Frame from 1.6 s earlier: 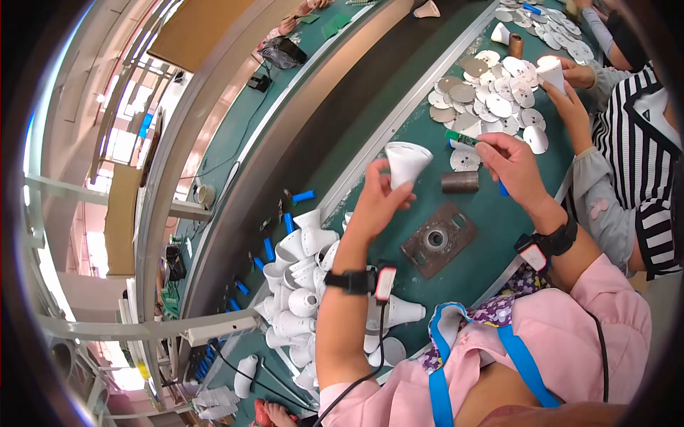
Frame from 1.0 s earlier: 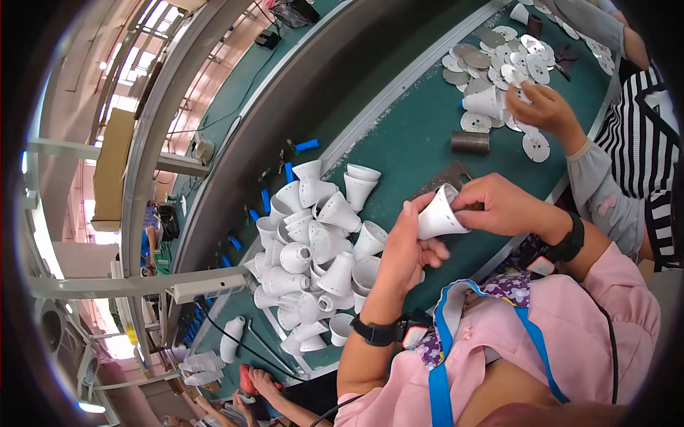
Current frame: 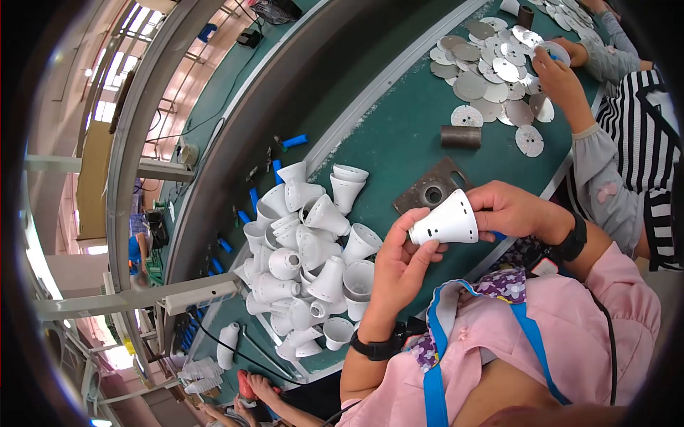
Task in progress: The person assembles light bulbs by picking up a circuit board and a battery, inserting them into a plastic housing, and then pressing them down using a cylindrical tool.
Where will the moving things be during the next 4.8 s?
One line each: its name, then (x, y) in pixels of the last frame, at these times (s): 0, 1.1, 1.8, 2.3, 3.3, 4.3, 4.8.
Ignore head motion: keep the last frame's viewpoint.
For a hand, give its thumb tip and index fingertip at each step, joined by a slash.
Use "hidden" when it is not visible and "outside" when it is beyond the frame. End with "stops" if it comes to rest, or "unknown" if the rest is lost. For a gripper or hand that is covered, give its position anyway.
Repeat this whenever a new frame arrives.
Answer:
white plastic bulb housing: (449, 221) (426, 215) (405, 207) (412, 198) (430, 209) (426, 201) (436, 191)
circuit board with blue battery: (493, 233) hidden (442, 216) (418, 198) (431, 208) (435, 199) (438, 195)
left hand: (433, 242)/(423, 210) (397, 231)/(393, 215) (376, 227)/(382, 214) (384, 219)/(396, 215) (437, 210)/(428, 189) (433, 198)/(424, 178) (428, 199)/(427, 182)
right hand: (464, 223)/(457, 231) (449, 226)/(433, 215) (452, 213)/(451, 201) (443, 212)/(438, 204) (449, 191)/(439, 188) (443, 199)/(441, 197) (461, 147)/(442, 124)

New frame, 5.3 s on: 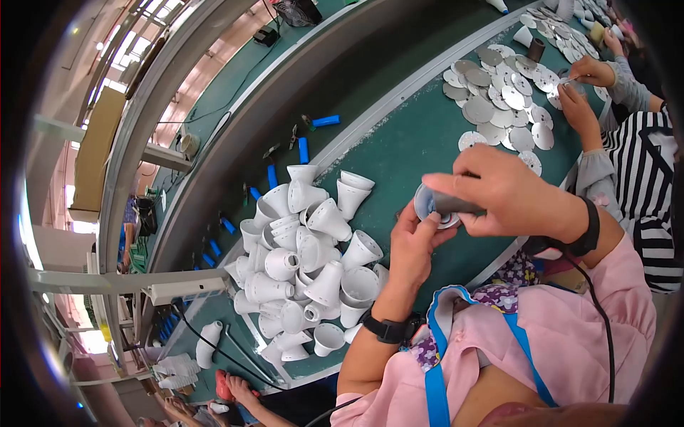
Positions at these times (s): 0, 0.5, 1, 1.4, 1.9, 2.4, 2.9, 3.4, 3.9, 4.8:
white plastic bulb housing: (436, 205) (436, 204) (438, 207) (440, 208) (461, 147) (480, 113) stops
white plastic bulb housing: (356, 181) (356, 181) (356, 181) (356, 181) (356, 181) (356, 181) (356, 181) (356, 181) (368, 188) (424, 242)
dark metal cylinder tool: (454, 202) (446, 199) (446, 183) (460, 161) stops
circuit board with blue battery: (439, 212) (438, 215) (441, 210) (440, 213) (439, 176) (465, 122) stops
circuit board with blue battery: (323, 122) (323, 122) (323, 122) (323, 122) (334, 107) (352, 90) (392, 163) (419, 207) (484, 193) (484, 239)
left hand: (434, 215)/(431, 193) (426, 219)/(433, 192) (425, 217)/(430, 192) (314, 152)/(302, 145) (318, 128)/(310, 113) (335, 110)/(333, 99) (383, 174)/(391, 168) (420, 215)/(413, 202) (387, 191)/(363, 174) (435, 266)/(421, 226)
right hand: (467, 208)/(436, 183) (463, 206)/(425, 183) (462, 199)/(428, 176) (464, 175)/(452, 143) (451, 159)/(445, 117) (482, 105)/(491, 79) (445, 192)/(443, 184) (435, 229)/(440, 222) (479, 174)/(457, 175) (457, 237)/(448, 241)

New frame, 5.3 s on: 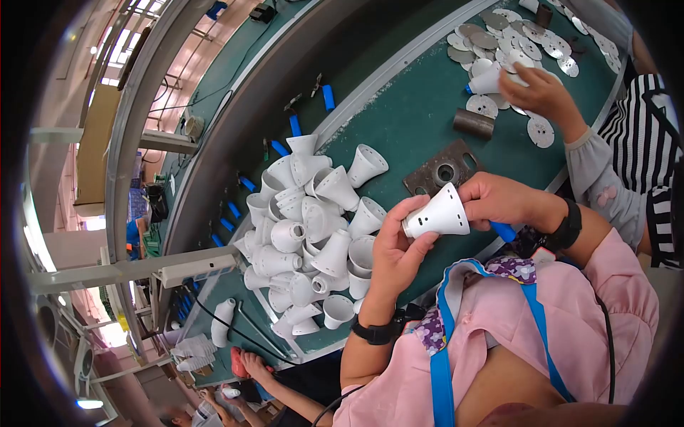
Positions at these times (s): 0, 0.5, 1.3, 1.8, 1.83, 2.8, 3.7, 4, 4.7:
white plastic bulb housing: (439, 215) (444, 215) (439, 211) (423, 191) (424, 190) (439, 167) (433, 183) (434, 175) (446, 168)
circuit board with blue battery: (499, 227) (499, 229) (497, 233) (465, 191) (460, 191) (458, 166) hidden hidden (447, 169)
left hand: (435, 237)/(424, 202) (439, 240)/(429, 207) (413, 225)/(413, 202) (396, 207)/(398, 194) (397, 206)/(399, 193) (420, 186)/(423, 168) (449, 197)/(439, 170) (441, 169)/(442, 155) (444, 174)/(438, 154)
right hand: (457, 217)/(455, 227) (458, 217)/(453, 227) (457, 218)/(434, 219) (468, 201)/(460, 185) (469, 196)/(462, 180) (461, 168)/(459, 158) (456, 172)/(452, 164) (453, 174)/(450, 165) (468, 131)/(457, 90)

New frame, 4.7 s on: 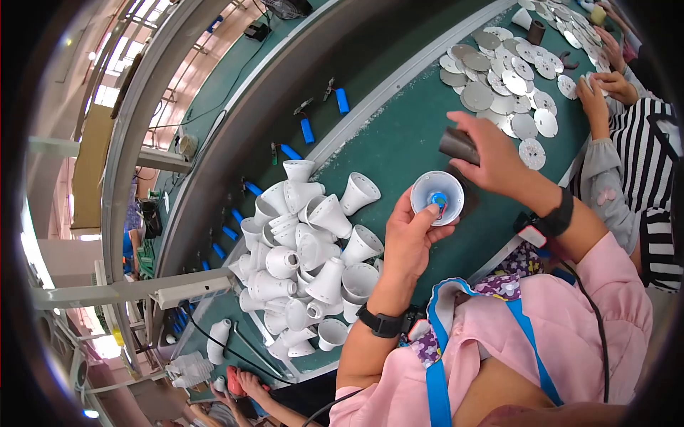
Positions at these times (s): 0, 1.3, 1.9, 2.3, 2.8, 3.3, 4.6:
dark metal cylinder tool: (460, 146) (437, 193) (464, 147) (469, 153) stops
circuit board with blue battery: (341, 98) (341, 98) (341, 98) (341, 98) (347, 81) (500, 14) (504, 15)
circuit board with blue battery: (306, 128) (306, 128) (306, 128) (306, 128) (340, 111) (464, 29) (501, 23)
circuit board with blue battery: (251, 188) (251, 188) (251, 188) hidden hidden hidden (272, 146)
left hand: (435, 206)/(430, 184) (425, 209)/(432, 183) (332, 192)/(322, 171) (303, 128)/(285, 127) (342, 99)/(333, 104) (466, 25)/(460, 30) (270, 137)/(265, 137)
right hand: (459, 161)/(449, 121) (457, 207)/(422, 190) (462, 158)/(453, 130) (411, 119)/(410, 106) (355, 88)/(354, 76) (496, 20)/(497, 12) (417, 81)/(413, 78)

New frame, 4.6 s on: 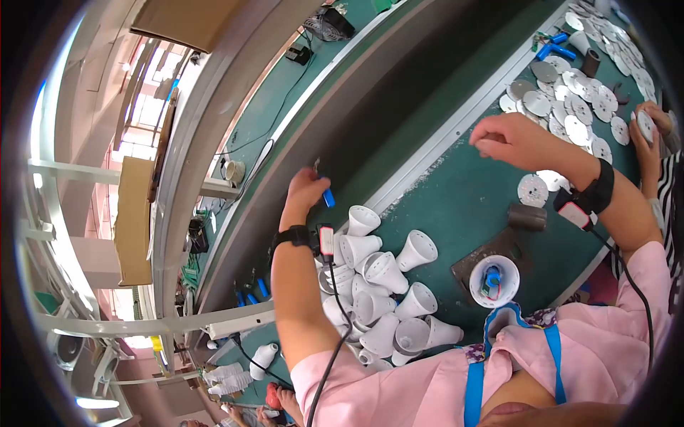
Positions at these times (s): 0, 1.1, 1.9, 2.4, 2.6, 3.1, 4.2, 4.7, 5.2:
white plastic bulb housing: (417, 250) (423, 245) (423, 274) (466, 262) (485, 317) (486, 337) (488, 338) (483, 340) (476, 324)
circuit board with blue battery: (326, 192) (510, 344) (547, 290) (568, 284) (520, 320) hidden (520, 364) (511, 368) hidden
left hand: (324, 182)/(317, 179) (432, 258)/(407, 236) (436, 281)/(426, 264) (466, 278)/(452, 243) (481, 336)/(472, 304) (476, 349)/(473, 322) (477, 349)/(474, 324) (474, 350)/(472, 324) (451, 329)/(455, 320)
right hand: (484, 148)/(479, 142) (512, 317)/(505, 315) (546, 260)/(540, 255) (566, 250)/(561, 245) (516, 315)/(513, 310) (496, 338)/(489, 337) (501, 340)/(487, 341) (498, 350)/(483, 348) (490, 338)/(476, 326)

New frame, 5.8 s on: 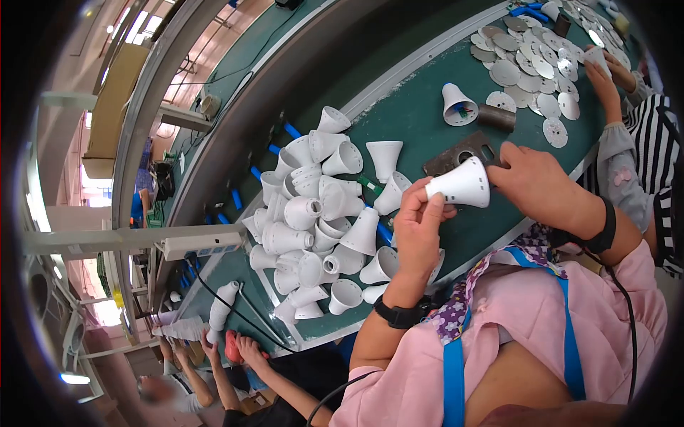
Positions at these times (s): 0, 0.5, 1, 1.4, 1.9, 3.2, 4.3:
white plastic bulb housing: (462, 185) (462, 171) (472, 162) (458, 164) (452, 164) (468, 151) (467, 153)
dark metal cylinder tool: (496, 118) (496, 118) (496, 118) (496, 118) (496, 118) (495, 122) (481, 137)
circuit board with blue battery: hidden (478, 171) (476, 155) (463, 162) hidden (469, 154) (466, 156)
left hand: (436, 195)/(439, 184) (433, 185)/(443, 181) (468, 173)/(461, 149) (472, 169)/(460, 149) (469, 175)/(461, 164) (462, 153)/(462, 138) (456, 155)/(462, 136)
right hand: (510, 184)/(502, 176) (483, 175)/(484, 165) (486, 161)/(483, 146) (479, 149)/(476, 143) (479, 158)/(477, 153) (505, 146)/(501, 129) (493, 152)/(471, 113)

